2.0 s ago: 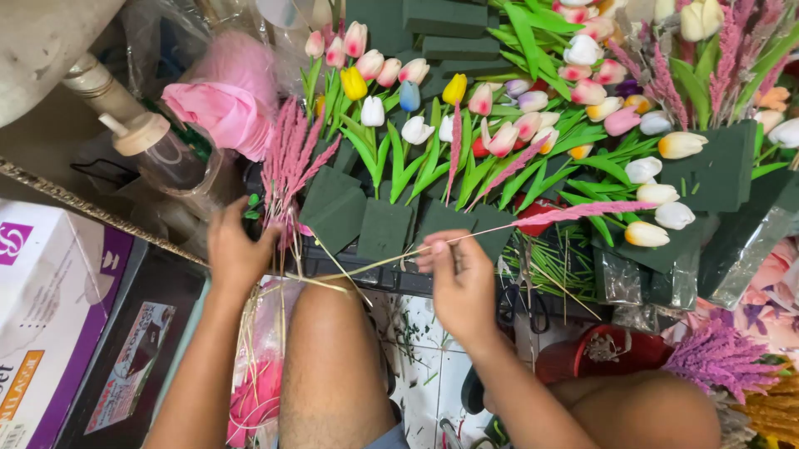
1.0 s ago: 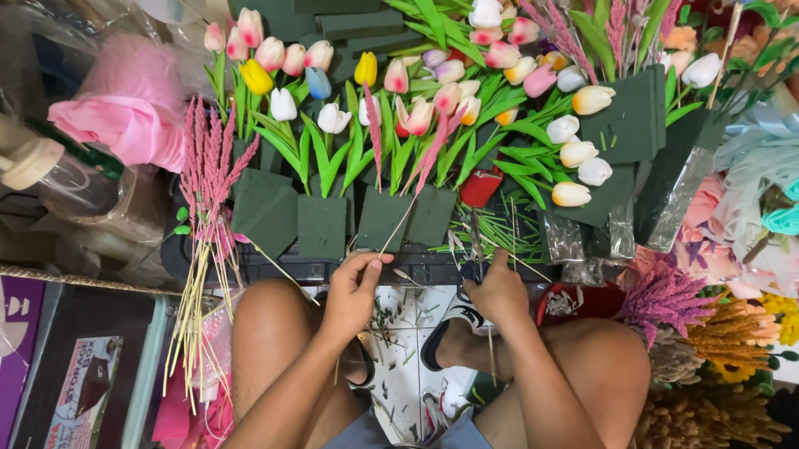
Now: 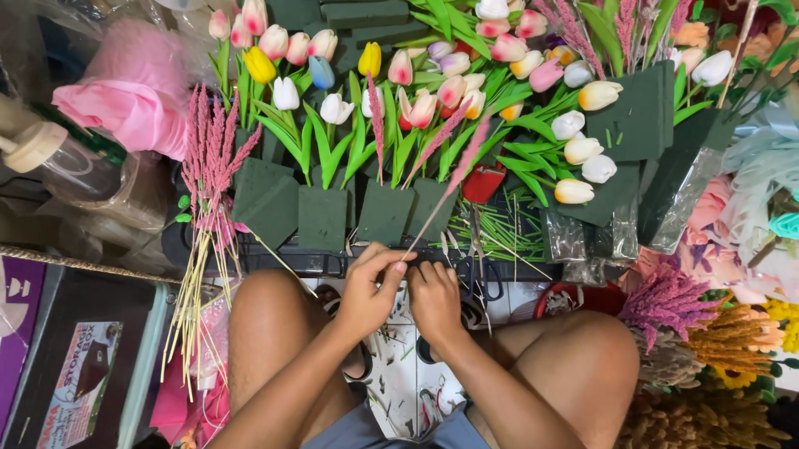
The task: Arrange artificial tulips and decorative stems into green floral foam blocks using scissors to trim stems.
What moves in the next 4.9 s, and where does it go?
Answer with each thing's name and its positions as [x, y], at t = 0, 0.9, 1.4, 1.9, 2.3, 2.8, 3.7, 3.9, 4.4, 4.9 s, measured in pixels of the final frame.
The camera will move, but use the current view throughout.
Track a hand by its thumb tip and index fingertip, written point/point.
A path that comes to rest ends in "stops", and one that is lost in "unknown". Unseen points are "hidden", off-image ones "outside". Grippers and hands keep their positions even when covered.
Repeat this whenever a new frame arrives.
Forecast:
single pink plume stem: [454, 181] [495, 145] stops
foam block with pink-cream tulips and two pink plumes: [385, 213] [385, 213] [385, 213] [388, 208] [389, 206] [378, 234] [388, 244] [387, 246] [385, 253] [380, 259]
small bunch of grey bunny-tail sprigs: [423, 260] [462, 243] [449, 233] [494, 237] [493, 236] [495, 236] hidden hidden [485, 244] [495, 246]
left hand: [401, 262]/[416, 254] [434, 285]/[436, 300] [422, 268]/[421, 294] [401, 230]/[363, 189] [405, 229]/[353, 181] [399, 260]/[354, 219] [414, 258]/[366, 220] [414, 255]/[367, 217] [415, 251]/[368, 219] [412, 261]/[377, 225]
right hand: [409, 280]/[411, 279] [468, 233]/[473, 233] [426, 263]/[425, 245] [465, 244]/[461, 240] [461, 249]/[458, 244] [461, 247]/[459, 243] [432, 232]/[429, 225] [436, 234]/[435, 227] [435, 241]/[436, 237] [446, 248]/[444, 245]

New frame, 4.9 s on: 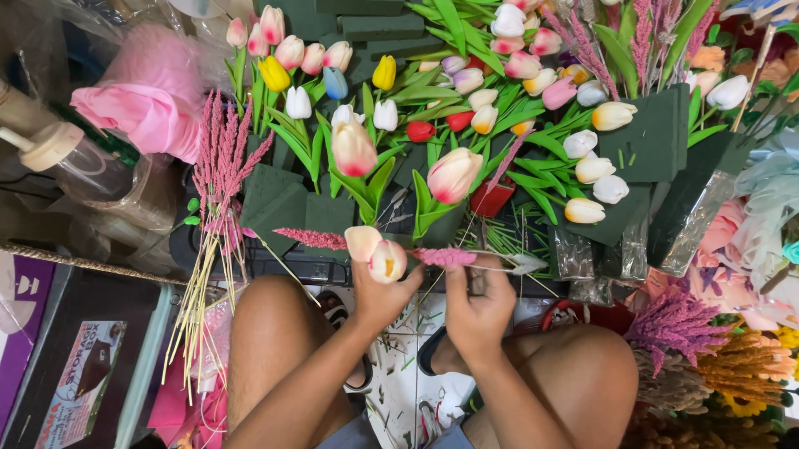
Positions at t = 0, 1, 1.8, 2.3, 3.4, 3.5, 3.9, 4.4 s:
foam block with pink-cream tulips and two pink plumes: [387, 269] [404, 255] [401, 254] [403, 258] [403, 257] [402, 257] [398, 248] [397, 248]
small bunch of grey bunny-tail sprigs: [506, 263] [510, 244] [457, 267] [442, 273] [436, 266] [429, 265] [423, 232] [425, 224]
right hand: [455, 263]/[454, 259] [498, 249]/[493, 247] [431, 257]/[432, 258] [433, 256]/[425, 254] [434, 263]/[445, 257] [438, 261]/[447, 256] [422, 262]/[426, 255] [411, 255]/[418, 245]

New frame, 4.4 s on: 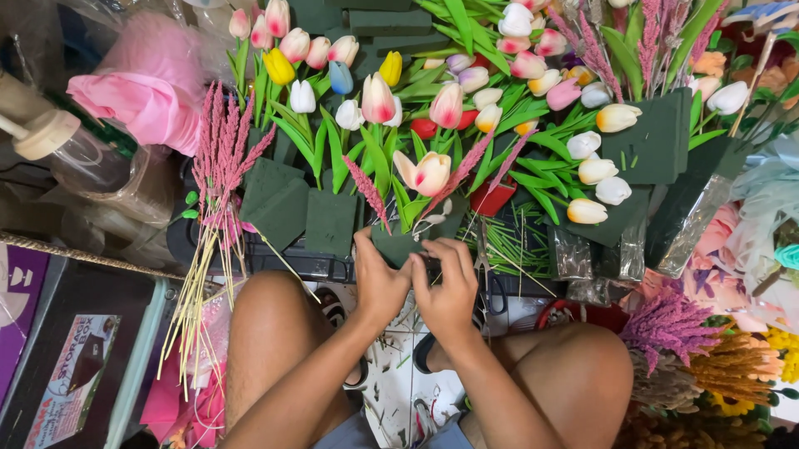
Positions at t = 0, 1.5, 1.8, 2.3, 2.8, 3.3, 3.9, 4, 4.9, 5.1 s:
foam block with pink-cream tulips and two pink plumes: [399, 246] [385, 234] [384, 234] [384, 234] [384, 234] [382, 239] [410, 254] stops
small bunch of grey bunny-tail sprigs: [429, 222] [463, 216] [436, 220] [394, 223] [368, 220] [450, 225] hidden hidden hidden hidden
left hand: [414, 259]/[380, 231] [406, 250]/[358, 215] [411, 240]/[389, 209] [408, 243]/[403, 235] [385, 230]/[384, 223] [386, 234]/[348, 207] [410, 261]/[406, 241] [407, 263]/[404, 241] stops
right hand: [415, 252]/[422, 243] [457, 236]/[450, 225] [443, 242]/[435, 225] [412, 261]/[411, 246] [429, 261]/[429, 256] [435, 254]/[432, 242] [457, 236]/[460, 228] [458, 236]/[460, 229] [450, 240]/[451, 235] [450, 243]/[453, 242]

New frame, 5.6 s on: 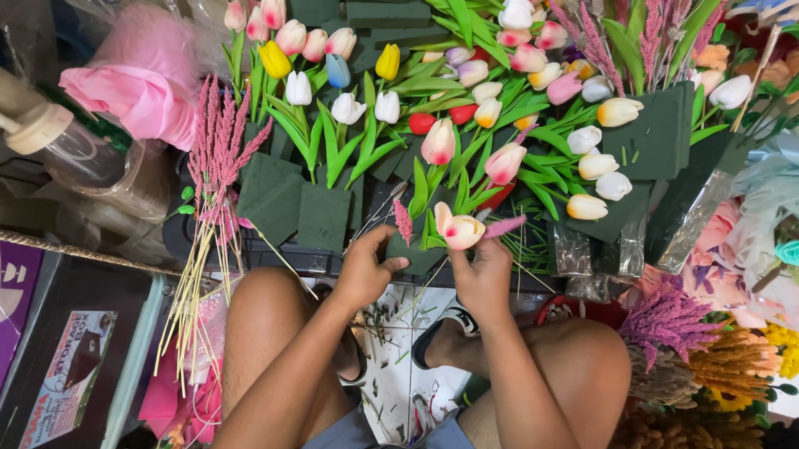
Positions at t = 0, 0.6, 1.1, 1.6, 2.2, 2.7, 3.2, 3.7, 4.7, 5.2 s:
single pink plume stem: [503, 164] [503, 164] [503, 164] [503, 164] [515, 177] [533, 213] [485, 165] [499, 177] [456, 242] [460, 243]
dark-handled scissors: [466, 276] [466, 276] [466, 276] [466, 276] [466, 276] [476, 265] [480, 260] [492, 293] [477, 290] [443, 283]
foam block with pink-cream tulips and two pink plumes: [416, 253] [414, 254] [406, 242] [396, 235] [400, 226] stops
left hand: [405, 262]/[406, 242] [409, 259]/[408, 239] [397, 247]/[393, 227] [390, 240]/[385, 219] [390, 228]/[363, 192] [433, 269]/[445, 279] [421, 261]/[437, 251] [424, 260]/[433, 248] [448, 289]/[448, 275] [437, 288]/[443, 293]
right hand: [451, 238]/[454, 235] [450, 238]/[456, 230] [449, 253]/[450, 246] [461, 226]/[463, 228] [473, 241]/[466, 235] [461, 252]/[455, 247] [467, 289]/[492, 272] [476, 307]/[490, 290] [473, 314]/[486, 285] [495, 255]/[495, 244]

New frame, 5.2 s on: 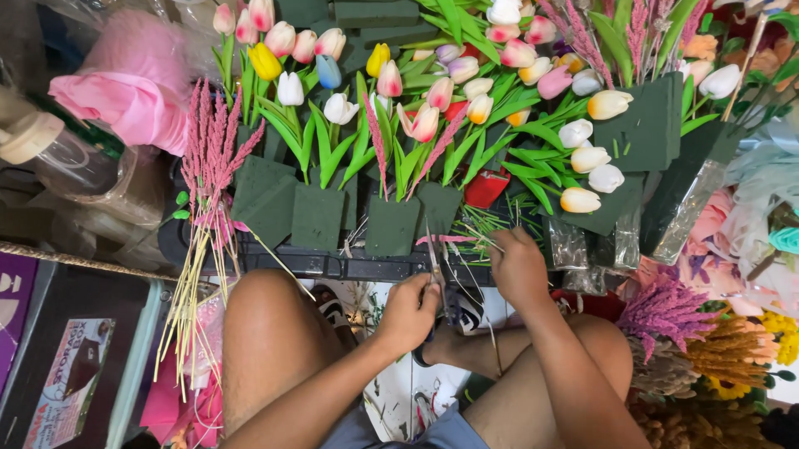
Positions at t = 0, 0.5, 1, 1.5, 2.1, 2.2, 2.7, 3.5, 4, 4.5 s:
single pink plume stem: [456, 239] [500, 201] [543, 219] [542, 208] [778, 137] [707, 104] [718, 72] [753, 129] [737, 113] [716, 223]
dark-handled scissors: [438, 279] [453, 253] [475, 257] [458, 261] stops
foam block with pink-cream tulips and two pink plumes: [392, 226] [392, 226] [392, 226] [395, 222] [396, 232] [396, 231] [399, 231] [397, 233] [396, 235] [409, 255]
foam block with cream tulips and many pink plumes: [638, 125] [638, 125] [638, 125] [638, 125] [638, 125] [638, 125] [641, 124] [652, 138] [640, 136] [637, 138]
left hand: [433, 285]/[440, 289] [446, 268]/[442, 256] [454, 249]/[450, 238] [399, 227]/[371, 197] [397, 238]/[381, 216] [398, 236]/[382, 216] [397, 236]/[382, 215] [398, 239]/[382, 219] [398, 242]/[380, 219] [417, 260]/[406, 227]
right hand: [491, 250]/[490, 240] [513, 234]/[514, 233] [527, 240]/[526, 239] [508, 240]/[508, 239] [674, 162]/[685, 155] [665, 140]/[680, 127] [652, 125]/[677, 116] [661, 157]/[689, 142] [658, 147]/[684, 135] [618, 213]/[600, 208]

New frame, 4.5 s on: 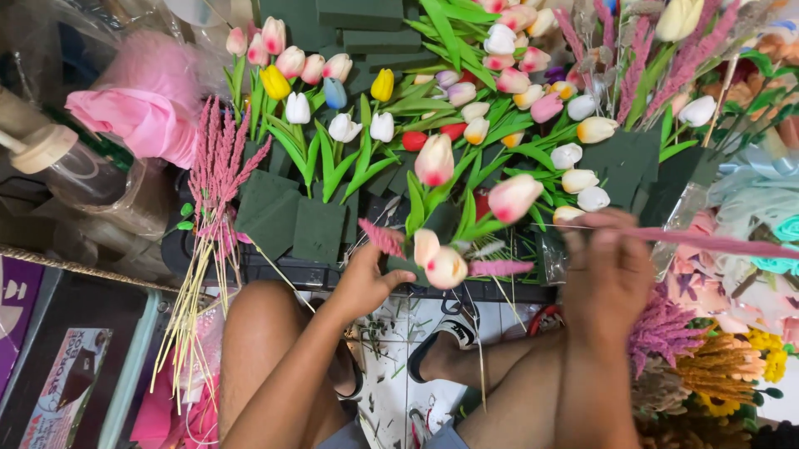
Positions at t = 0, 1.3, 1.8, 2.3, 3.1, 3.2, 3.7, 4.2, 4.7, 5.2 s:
single pink plume stem: [693, 241] [510, 241] [505, 239] [492, 239] [501, 225] [496, 223] [495, 224] [633, 201] [562, 218] [463, 211]
foam block with pink-cream tulips and two pink plumes: [407, 268] [426, 287] [425, 288] [430, 290] [434, 292] [434, 292] [434, 293] [420, 270] [414, 262] [389, 238]
left hand: [415, 274]/[405, 242] [424, 299]/[424, 270] [429, 301]/[428, 270] [427, 302]/[420, 278] [425, 304]/[422, 271] [425, 305]/[421, 272] [425, 305]/[418, 276] [419, 280]/[405, 251] [406, 273]/[393, 246] [393, 241]/[375, 218]
right hand: [606, 231]/[588, 226] [470, 276]/[454, 266] [466, 270]/[450, 267] [461, 271]/[444, 264] [472, 273]/[466, 258] [472, 269]/[467, 258] [470, 262]/[465, 255] [573, 204]/[566, 209] [503, 229]/[502, 229] [462, 248]/[457, 246]

